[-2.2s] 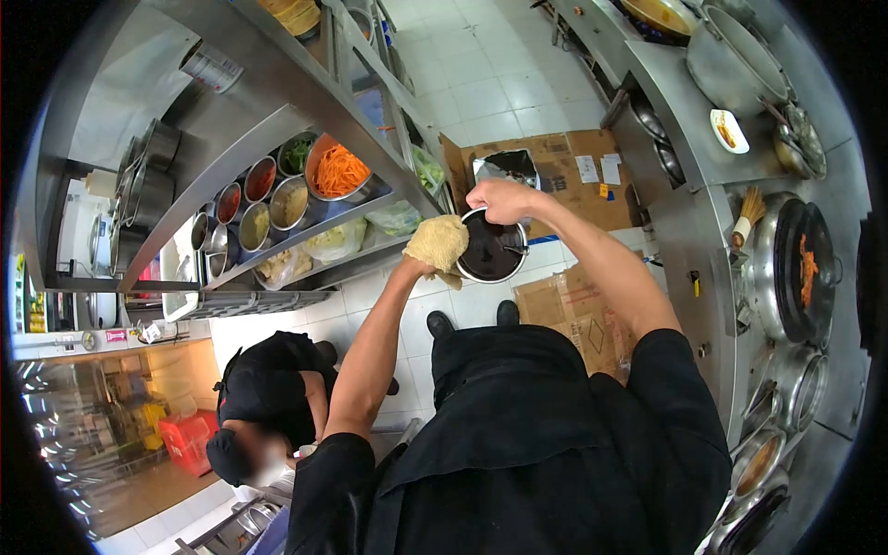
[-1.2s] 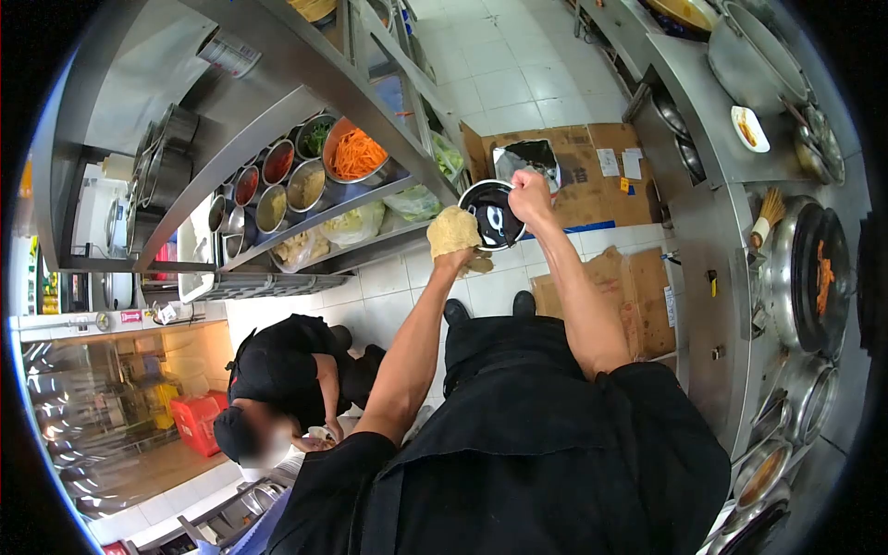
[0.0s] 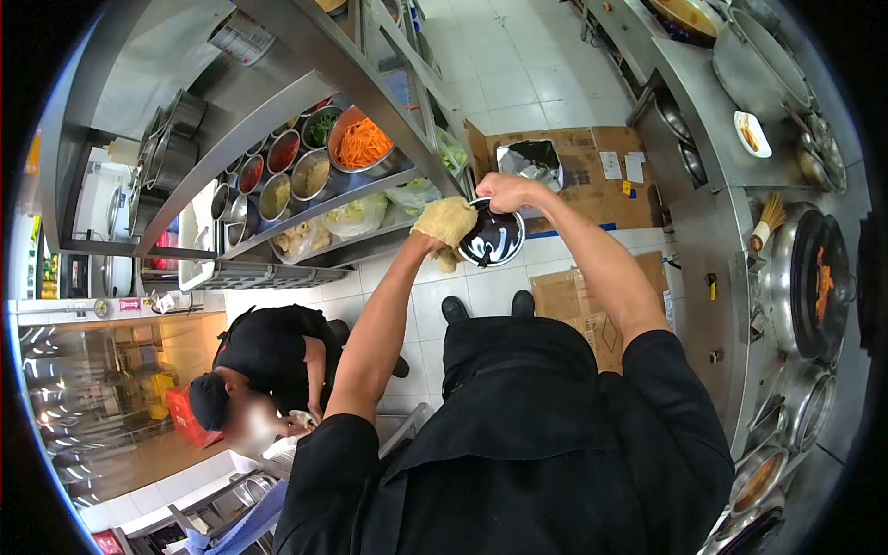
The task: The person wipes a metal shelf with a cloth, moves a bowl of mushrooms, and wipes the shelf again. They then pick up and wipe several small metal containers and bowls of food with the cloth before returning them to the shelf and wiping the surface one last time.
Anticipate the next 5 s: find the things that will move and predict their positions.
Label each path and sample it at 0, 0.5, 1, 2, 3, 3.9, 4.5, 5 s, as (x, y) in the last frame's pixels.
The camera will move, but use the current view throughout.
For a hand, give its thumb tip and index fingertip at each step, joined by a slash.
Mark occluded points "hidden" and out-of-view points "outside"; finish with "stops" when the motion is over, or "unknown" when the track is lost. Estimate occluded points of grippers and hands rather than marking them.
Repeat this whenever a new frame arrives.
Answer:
yellow cloth: (445, 223) (455, 211) (446, 211) (450, 248) (443, 218) (453, 240) (415, 210) (417, 194)
small steel container of thick dark sauce: (490, 233) (493, 230) (484, 205) (490, 235) (478, 205) (481, 194) (461, 195) (469, 222)
left hand: (468, 228)/(466, 220) (469, 220)/(470, 213) (465, 216)/(461, 213) (467, 244)/(465, 239) (460, 219)/(457, 216) (421, 225)/(430, 223) (419, 190)/(409, 188) (434, 193)/(432, 185)
right hand: (500, 207)/(497, 202) (502, 201)/(500, 199) (506, 186)/(504, 189) (506, 214)/(503, 212) (505, 195)/(505, 197) (507, 203)/(511, 202) (483, 207)/(489, 199) (494, 213)/(493, 205)

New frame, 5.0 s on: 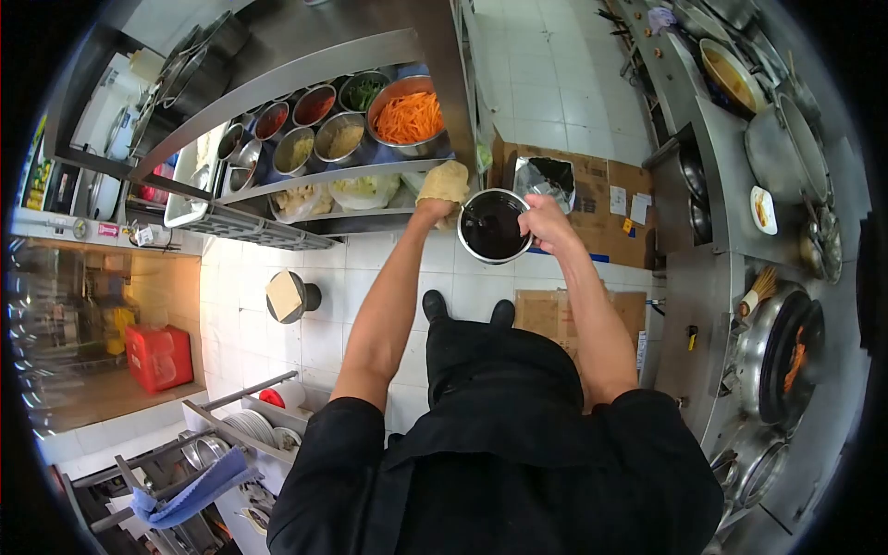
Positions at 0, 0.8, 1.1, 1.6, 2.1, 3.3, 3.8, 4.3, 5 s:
yellow cloth: (445, 185) (334, 336) (327, 357) (332, 376) (324, 367) (297, 340) (290, 341) (294, 333) (282, 315)
small steel container of thick dark sauce: (494, 226) (226, 150) (203, 56) (307, 16) (300, 22) (170, 45) stops
steel container of dark liquid with ladle: hidden (194, 87) (194, 87) (194, 87) (194, 87) (194, 87) (188, 86) (229, 57) (192, 53)
steel container of dark sauce with spoon: hidden (208, 40) (208, 40) (208, 40) (208, 40) (208, 40) (208, 40) (208, 40) (186, 56)
left hand: (464, 188)/(463, 180) (341, 343)/(339, 342) (334, 361)/(338, 360) (336, 375)/(338, 369) (328, 369)/(330, 366) (307, 336)/(303, 335) (299, 341)/(297, 332) (296, 335)/(299, 332) (289, 313)/(289, 308)
right hand: (523, 224)/(525, 216) (360, 58)/(358, 42) outside outside outside (221, 11)/outside (225, 43)/(235, 42) (312, 0)/outside (203, 38)/(206, 29)

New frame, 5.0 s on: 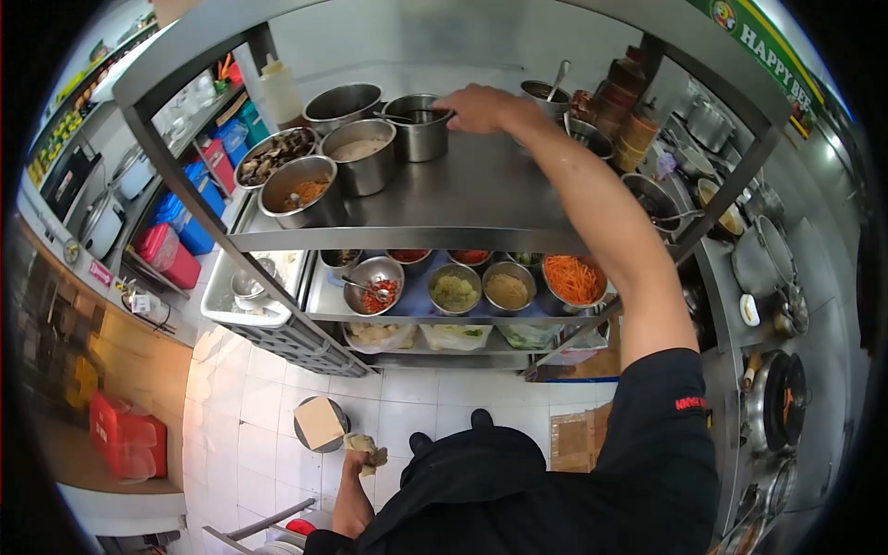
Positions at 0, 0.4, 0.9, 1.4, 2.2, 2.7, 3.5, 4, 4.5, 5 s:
yellow cloth: (365, 451) (369, 484) (368, 447) (368, 438) (369, 465) (375, 483) (364, 451) (386, 507) (363, 476) (390, 510)
steel container of dark sauce with spoon: (418, 126) (447, 141) (563, 191) (587, 198) (540, 204) stops
steel container of pale seasoning: (361, 155) (361, 155) (361, 155) (361, 155) (361, 155) (409, 158) (534, 138) stops
steel container of orange-brown seasoning: (301, 193) (301, 193) (301, 193) (301, 193) (301, 193) (301, 193) (297, 198) (478, 182) (491, 196) (491, 196)
wide steel pot: (343, 107) (343, 107) (343, 107) (343, 107) (343, 107) (343, 107) (343, 107) (343, 107) (342, 122) (443, 118)
left hand: (373, 450)/(374, 445) (387, 492)/(377, 476) (376, 442)/(377, 438) (375, 433)/(376, 432) (378, 459)/(374, 457) (379, 474)/(382, 470) (375, 449)/(372, 449) (387, 502)/(388, 501) (369, 466)/(372, 469) (396, 506)/(397, 506)
right hand: (458, 123)/(447, 110) (485, 138)/(482, 135) (607, 184)/(600, 180) (602, 176)/(611, 158) (498, 116)/(505, 106) (445, 150)/(446, 143) (345, 189)/(333, 181) (504, 123)/(492, 126) (367, 126)/(357, 111) (463, 107)/(472, 100)

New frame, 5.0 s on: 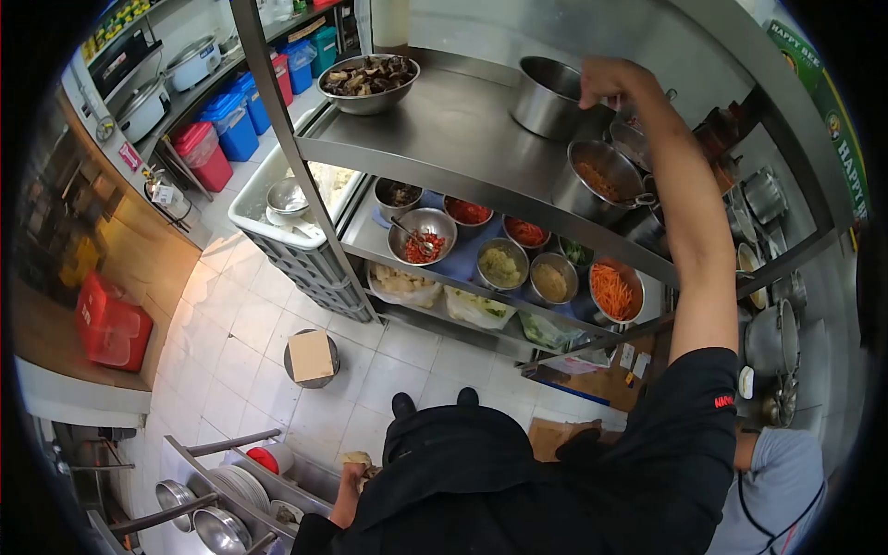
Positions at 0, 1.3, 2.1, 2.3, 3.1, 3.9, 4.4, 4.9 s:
yellow cloth: (359, 465) (339, 434) (333, 424) (325, 397) (241, 332) (303, 376) (406, 355) (470, 337)
wide steel pot: (551, 97) (582, 94) stops
steel bowl of mushrooms: (369, 82) (370, 87) (532, 128) stops
left hand: (366, 462)/(367, 462) (343, 428)/(346, 424) (348, 421)/(346, 415) (326, 395)/(337, 379) (235, 332)/(224, 301) (272, 401)/(275, 388) (366, 379)/(357, 350) (460, 332)/(466, 308)
right hand: (578, 95)/(587, 91) (420, 95)/(416, 88) (568, 86)/(551, 68) (600, 112)/(578, 88) (287, 383)/(269, 334) (343, 355)/(329, 351) (407, 361)/(398, 353) (457, 376)/(462, 323)

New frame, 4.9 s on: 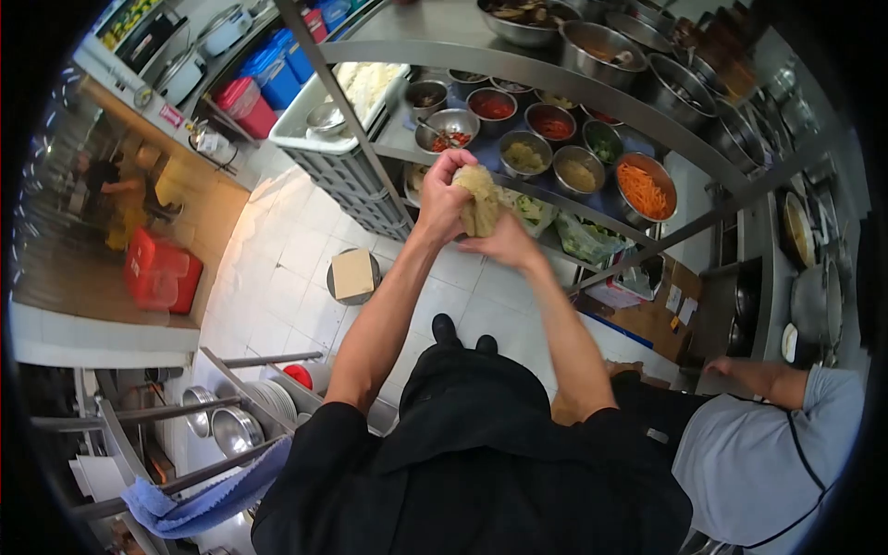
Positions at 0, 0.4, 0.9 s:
yellow cloth: (477, 198) (432, 188) (342, 13)
left hand: (465, 190)/(467, 163) (407, 207)/(399, 194) (331, 226)/(331, 207)
right hand: (467, 242)/(474, 192) (447, 174)/(429, 164) (336, 34)/(346, 10)

